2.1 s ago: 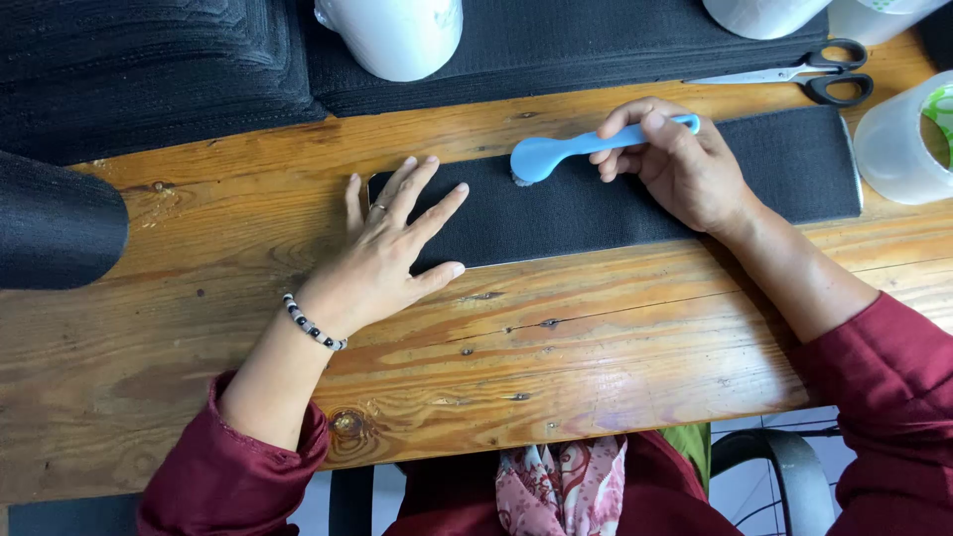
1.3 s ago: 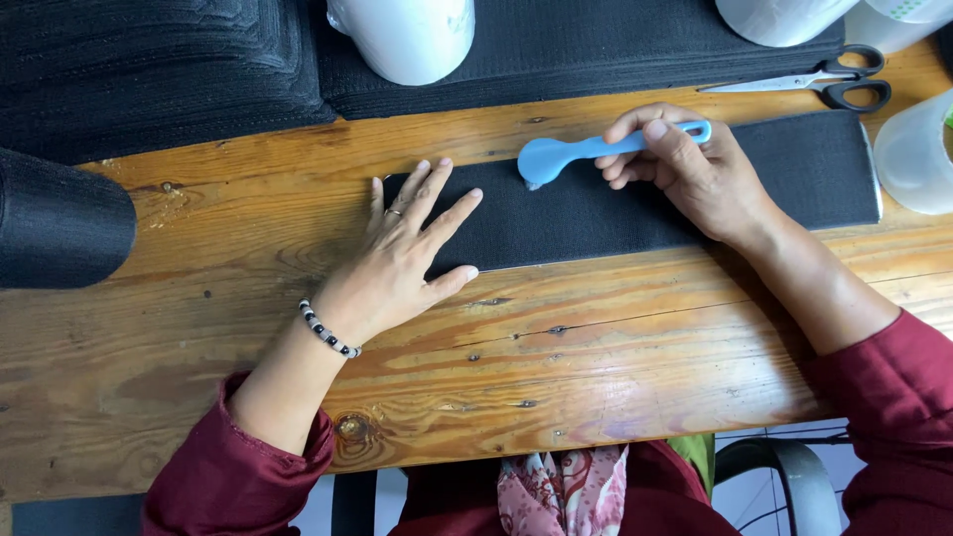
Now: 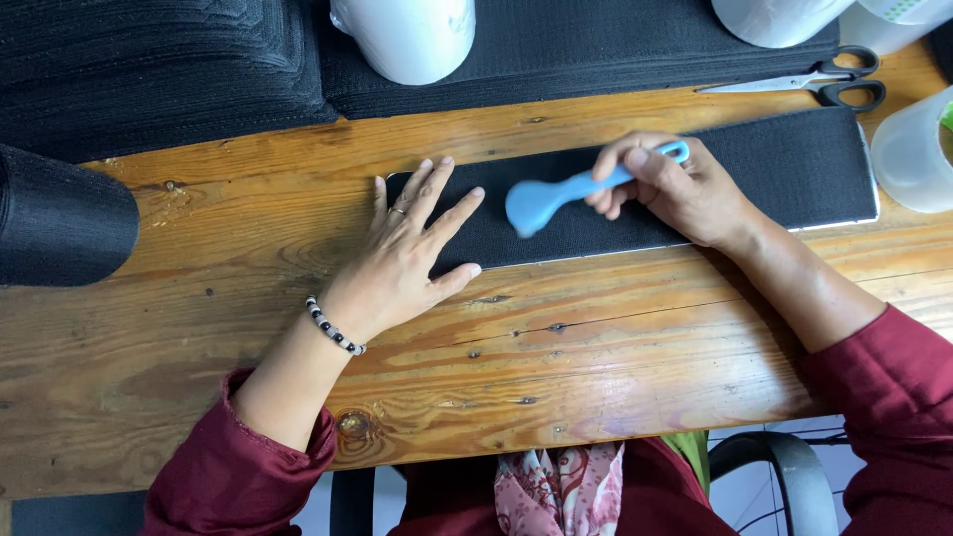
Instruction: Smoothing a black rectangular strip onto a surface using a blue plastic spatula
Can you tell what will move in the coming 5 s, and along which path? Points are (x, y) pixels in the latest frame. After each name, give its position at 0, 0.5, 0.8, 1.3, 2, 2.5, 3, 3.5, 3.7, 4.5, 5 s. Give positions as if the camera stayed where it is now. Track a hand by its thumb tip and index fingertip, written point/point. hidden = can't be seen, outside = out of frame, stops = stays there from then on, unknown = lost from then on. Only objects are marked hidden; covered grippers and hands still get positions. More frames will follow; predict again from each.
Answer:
blue plastic brush (spatula): (584, 185) (589, 144) (581, 197) (571, 197) (569, 161) (568, 179) (576, 218) (570, 192) (567, 183) (565, 148) (566, 156)
right hand: (630, 153)/(595, 178) (640, 131)/(602, 141) (615, 162)/(590, 192) (608, 163)/(581, 191) (613, 142)/(579, 156) (609, 151)/(577, 174) (603, 182)/(583, 215) (608, 160)/(578, 188) (607, 158)/(572, 176) (607, 150)/(570, 142) (606, 146)/(573, 149)

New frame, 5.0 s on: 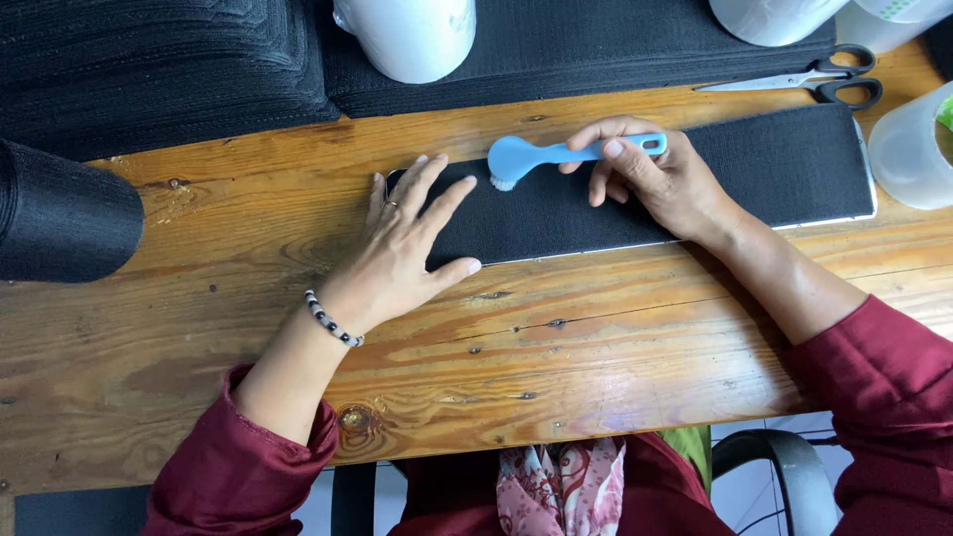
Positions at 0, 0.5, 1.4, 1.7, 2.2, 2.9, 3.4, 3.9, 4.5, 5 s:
blue plastic brush (spatula): (566, 153) (567, 154) (562, 160) (564, 153) (563, 152) (569, 172) (560, 148) (548, 163) (524, 187) (521, 165)
left hand: (473, 264)/(470, 183) (425, 217)/(395, 168) (400, 195)/(405, 161) (397, 194)/(404, 162) (400, 196)/(403, 161) (400, 200)/(398, 168) (408, 207)/(406, 175) stops
right hand: (605, 142)/(572, 146) (603, 144)/(570, 145) (600, 152)/(568, 153) (603, 146)/(569, 147) (602, 151)/(570, 146) (604, 149)/(571, 163) (597, 145)/(562, 144) (581, 147)/(548, 152) (549, 172)/(522, 184) (550, 161)/(522, 160)

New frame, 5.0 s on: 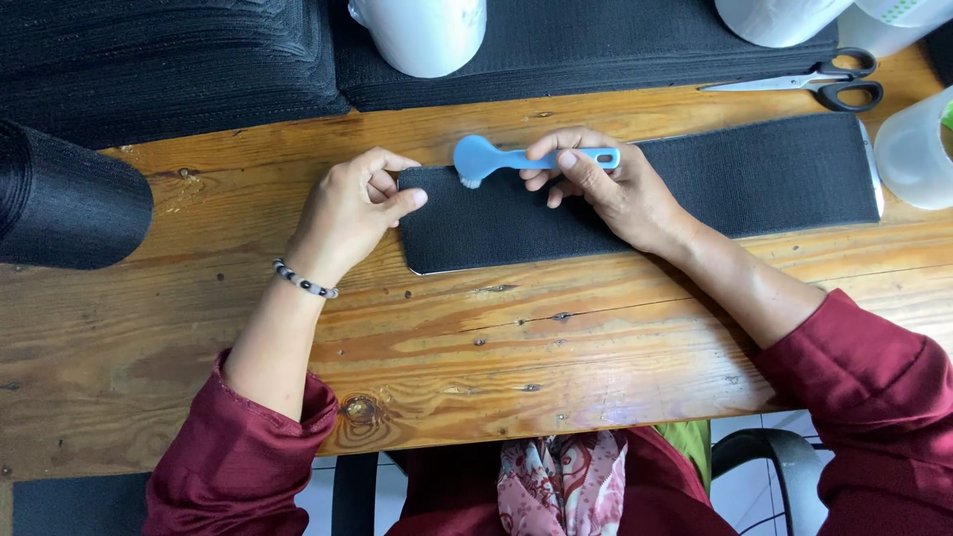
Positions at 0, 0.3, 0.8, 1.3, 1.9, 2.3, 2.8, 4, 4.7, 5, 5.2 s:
blue plastic brush (spatula): (529, 159) (526, 226) (520, 171) (516, 188) (526, 166) (538, 155) (552, 159) (541, 168) (600, 141) stops
black rectangular strip with white backing: (637, 199) (639, 200) (639, 200) (640, 200) (639, 200) (634, 200) (614, 194) (586, 200) (541, 200) stops
left hand: (416, 198)/(414, 167) (410, 189)/(413, 171) (407, 192)/(408, 178) (409, 191)/(408, 176) (420, 199)/(410, 177) (417, 202)/(410, 179) (398, 197)/(393, 174) (445, 237)/(444, 165) (440, 243)/(433, 159) (508, 262)/(477, 141) (506, 259)/(480, 149)
right hand: (558, 155)/(530, 154) (546, 201)/(523, 218) (551, 170)/(520, 170) (546, 176)/(518, 183) (558, 155)/(527, 161) (573, 145)/(540, 151) (587, 140)/(554, 154) (575, 147)/(545, 164) (639, 104)/(607, 128) stops

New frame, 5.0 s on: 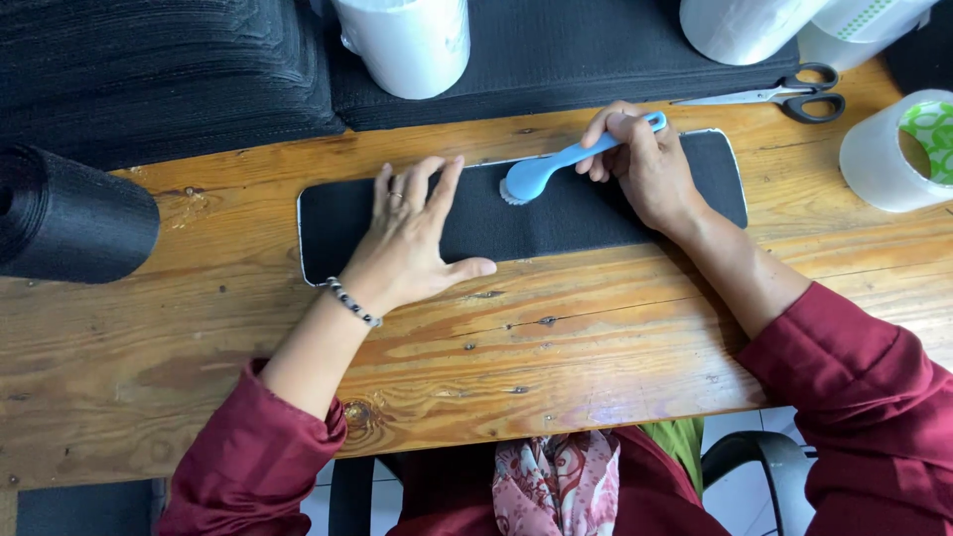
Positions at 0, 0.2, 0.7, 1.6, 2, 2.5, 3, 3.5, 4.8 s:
blue plastic brush (spatula): (575, 153) (574, 155) (571, 156) (589, 148) (614, 139) (621, 183) (613, 161) (632, 143) (609, 192)
left hand: (494, 271)/(462, 158) (493, 268)/(466, 166) (515, 266)/(485, 160) (517, 264)/(495, 159) (516, 264)/(494, 161) (536, 259)/(511, 156) (542, 261)/(518, 152) (538, 263)/(514, 156) (529, 264)/(511, 157)
right hand: (612, 118)/(585, 140) (610, 121)/(581, 143) (604, 121)/(573, 141) (630, 117)/(597, 133) (661, 105)/(627, 121) (647, 135)/(624, 168) (645, 125)/(615, 145) (672, 105)/(640, 127) (631, 150)/(609, 176)

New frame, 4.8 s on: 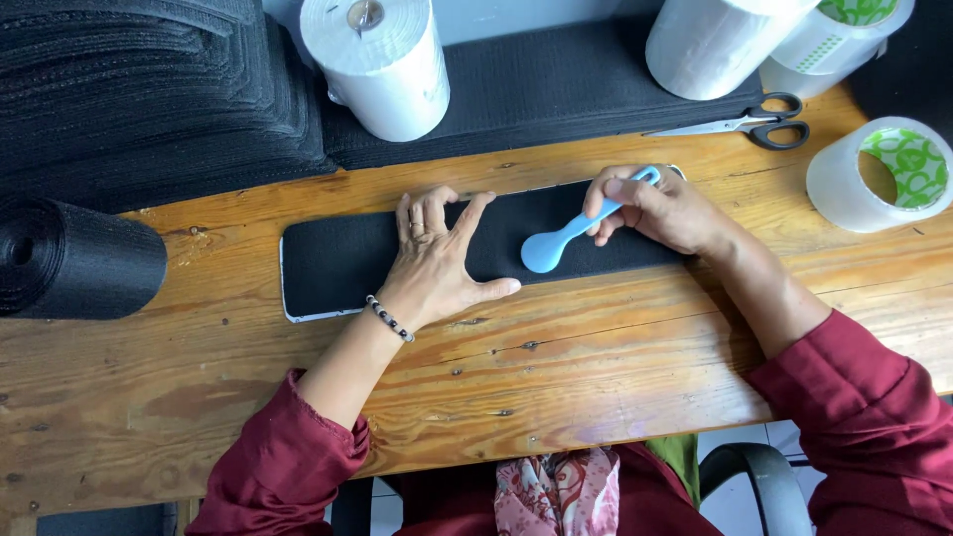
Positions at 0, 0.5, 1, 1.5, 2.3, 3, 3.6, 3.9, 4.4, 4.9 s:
blue plastic brush (spatula): (584, 222) (589, 193) (595, 161) (601, 170) (624, 173) (653, 155) (631, 165) (629, 163) (642, 160) (661, 139)
black rectangular strip with white backing: (488, 243) (475, 248) (465, 249) (448, 251) (444, 255) (427, 262) stops
left hand: (511, 291)/(491, 191) (521, 291)/(498, 192) (530, 295)/(506, 193) (515, 289)/(495, 189) (567, 284)/(533, 191) (550, 283)/(514, 191) (544, 282)/(511, 195) stops
right hand: (603, 183)/(584, 207) (619, 158)/(595, 177) (633, 134)/(603, 148) (636, 136)/(608, 156) (661, 129)/(638, 157) (698, 104)/(673, 138) (671, 112)/(645, 150) (670, 110)/(643, 147) (686, 108)/(661, 142) (711, 92)/(683, 125)

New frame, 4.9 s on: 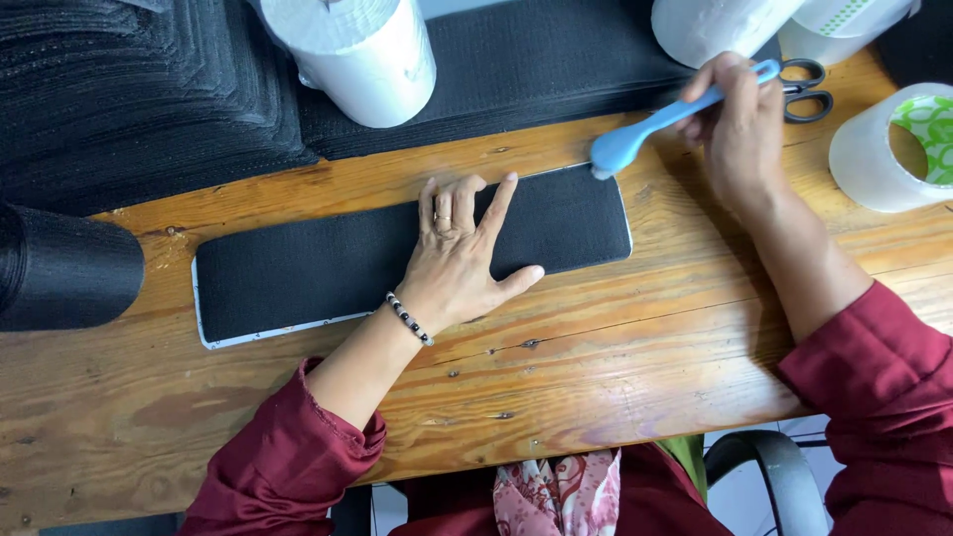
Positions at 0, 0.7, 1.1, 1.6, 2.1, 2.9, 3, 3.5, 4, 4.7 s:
blue plastic brush (spatula): (670, 115) (638, 137) (658, 157) (648, 138) (662, 155) (659, 173) (658, 181) (673, 174) (634, 198) (601, 147)
left hand: (540, 272)/(512, 175) (544, 271)/(521, 187) (545, 273)/(524, 186) (540, 275)/(525, 193) (533, 277)/(529, 193) (536, 274)/(530, 193) (535, 273)/(529, 192) stops
right hand: (726, 60)/(694, 98) (677, 88)/(651, 122) (685, 91)/(674, 137) (692, 72)/(666, 117) (688, 97)/(679, 136) (675, 104)/(663, 159) (662, 121)/(665, 165) (680, 109)/(682, 155) (645, 133)/(632, 175) (640, 113)/(611, 134)

